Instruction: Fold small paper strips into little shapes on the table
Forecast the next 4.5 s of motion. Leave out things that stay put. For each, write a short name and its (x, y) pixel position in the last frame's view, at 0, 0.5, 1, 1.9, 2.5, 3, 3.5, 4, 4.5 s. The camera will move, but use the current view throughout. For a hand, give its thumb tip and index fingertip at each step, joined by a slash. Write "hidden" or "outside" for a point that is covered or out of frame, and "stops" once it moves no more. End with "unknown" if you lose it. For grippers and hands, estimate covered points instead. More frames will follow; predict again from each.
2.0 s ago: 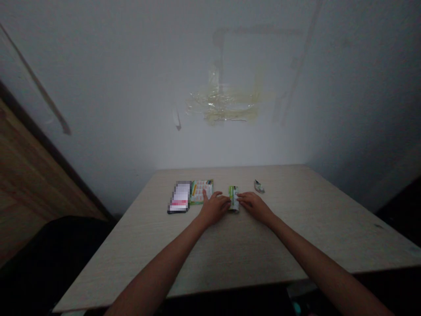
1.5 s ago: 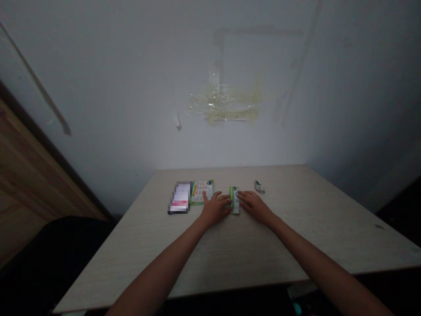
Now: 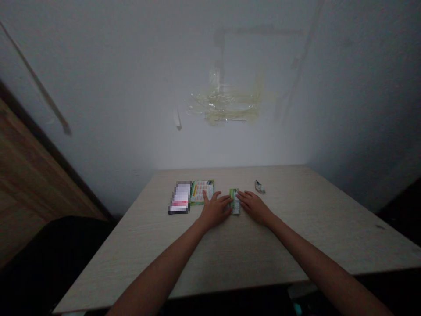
right hand: (241, 203)/(235, 196) (241, 203)/(235, 195) (240, 202)/(234, 196) (242, 201)/(236, 197) (242, 202)/(236, 200) (242, 198)/(238, 195) (241, 195)/(237, 190) stops

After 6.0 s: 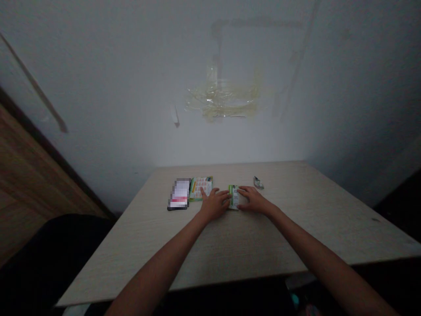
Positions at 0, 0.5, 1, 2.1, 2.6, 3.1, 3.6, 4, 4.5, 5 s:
right hand: (238, 208)/(236, 191) (240, 211)/(237, 191) (240, 210)/(236, 194) (238, 194)/(236, 192) (239, 200)/(237, 200) (238, 193)/(235, 192) (237, 191)/(233, 187) (236, 192)/(234, 187) (235, 195)/(235, 190) (237, 203)/(235, 194)

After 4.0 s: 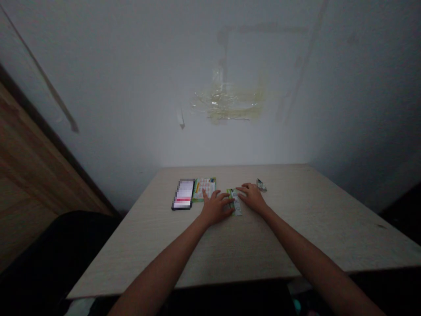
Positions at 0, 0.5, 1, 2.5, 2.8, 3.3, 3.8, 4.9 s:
right hand: (239, 194)/(236, 189) (238, 197)/(237, 191) (240, 204)/(237, 195) (242, 206)/(241, 206) (242, 200)/(240, 200) (241, 195)/(237, 192) (240, 193)/(236, 188) (240, 201)/(239, 190)

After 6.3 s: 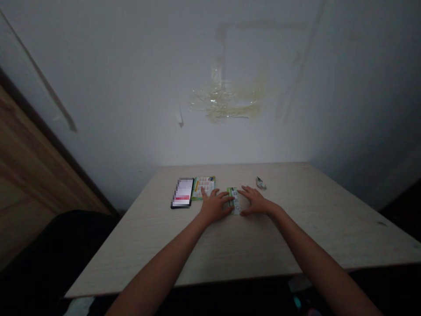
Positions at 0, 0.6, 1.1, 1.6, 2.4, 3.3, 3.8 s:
right hand: (242, 216)/(238, 192) (242, 203)/(240, 203) (241, 197)/(240, 196) (240, 192)/(238, 190) (239, 192)/(236, 186) (238, 197)/(237, 190) (239, 204)/(237, 191)

